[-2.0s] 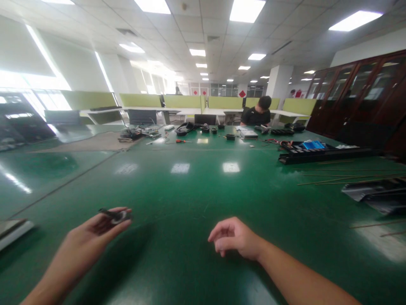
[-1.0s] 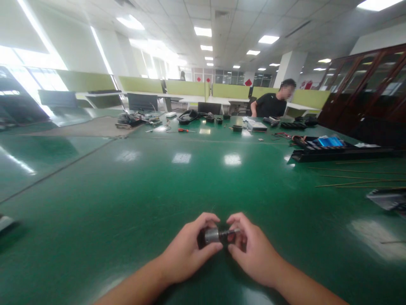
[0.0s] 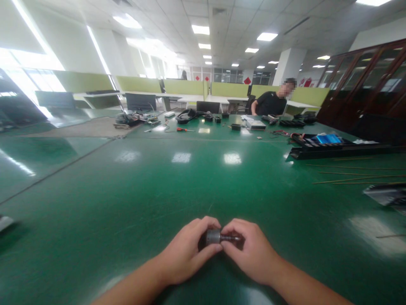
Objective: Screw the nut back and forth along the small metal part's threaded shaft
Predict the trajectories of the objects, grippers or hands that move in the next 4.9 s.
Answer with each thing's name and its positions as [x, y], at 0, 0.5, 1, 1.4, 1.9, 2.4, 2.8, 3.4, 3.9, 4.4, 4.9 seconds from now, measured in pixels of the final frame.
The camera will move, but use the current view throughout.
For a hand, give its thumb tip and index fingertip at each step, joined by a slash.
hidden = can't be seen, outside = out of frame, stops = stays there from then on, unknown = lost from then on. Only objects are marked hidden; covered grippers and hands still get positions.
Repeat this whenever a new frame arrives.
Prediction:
small metal part with threaded shaft: [218, 236] [219, 238] [219, 237] [219, 236] [218, 234] [218, 233] [217, 232] [216, 230] [215, 229] stops
left hand: [218, 246]/[221, 233] [221, 246]/[222, 236] [221, 246]/[222, 236] [219, 244]/[221, 232] [219, 243]/[221, 231] [218, 241]/[220, 229] [218, 241]/[219, 229] [217, 238]/[218, 227] [216, 236]/[217, 225] stops
right hand: [224, 244]/[221, 242] [225, 244]/[225, 245] [226, 244]/[227, 246] [227, 242]/[228, 244] [227, 240]/[228, 242] [226, 239]/[228, 241] [227, 237]/[228, 239] [228, 236]/[230, 238] [228, 233]/[230, 236] stops

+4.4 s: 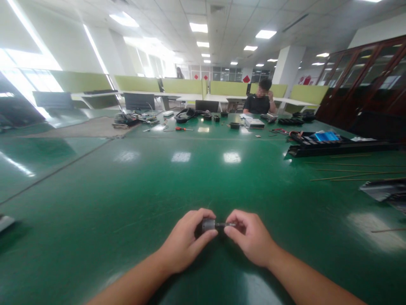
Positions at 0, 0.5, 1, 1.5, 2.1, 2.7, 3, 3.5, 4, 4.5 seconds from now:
small metal part with threaded shaft: [213, 225] [212, 224] [210, 223] [211, 224] [210, 223] [209, 222] [209, 222] [207, 219] [203, 215] [205, 211]
right hand: [227, 229]/[228, 231] [227, 228]/[228, 231] [228, 227]/[230, 231] [228, 228]/[231, 231] [228, 227]/[232, 229] [229, 227]/[232, 229] [229, 226]/[233, 229] [232, 223]/[237, 231] [232, 211]/[235, 233] [230, 214]/[234, 234]

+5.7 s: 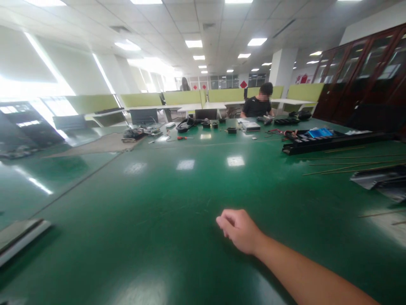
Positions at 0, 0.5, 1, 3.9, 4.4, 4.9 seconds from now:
small metal part with threaded shaft: hidden hidden hidden hidden [148, 193] [198, 226]
right hand: [217, 218]/[224, 233] [218, 214]/[221, 228] [220, 211]/[221, 231] [213, 220]/[213, 241] [216, 220]/[218, 218] [215, 240]/[211, 219]

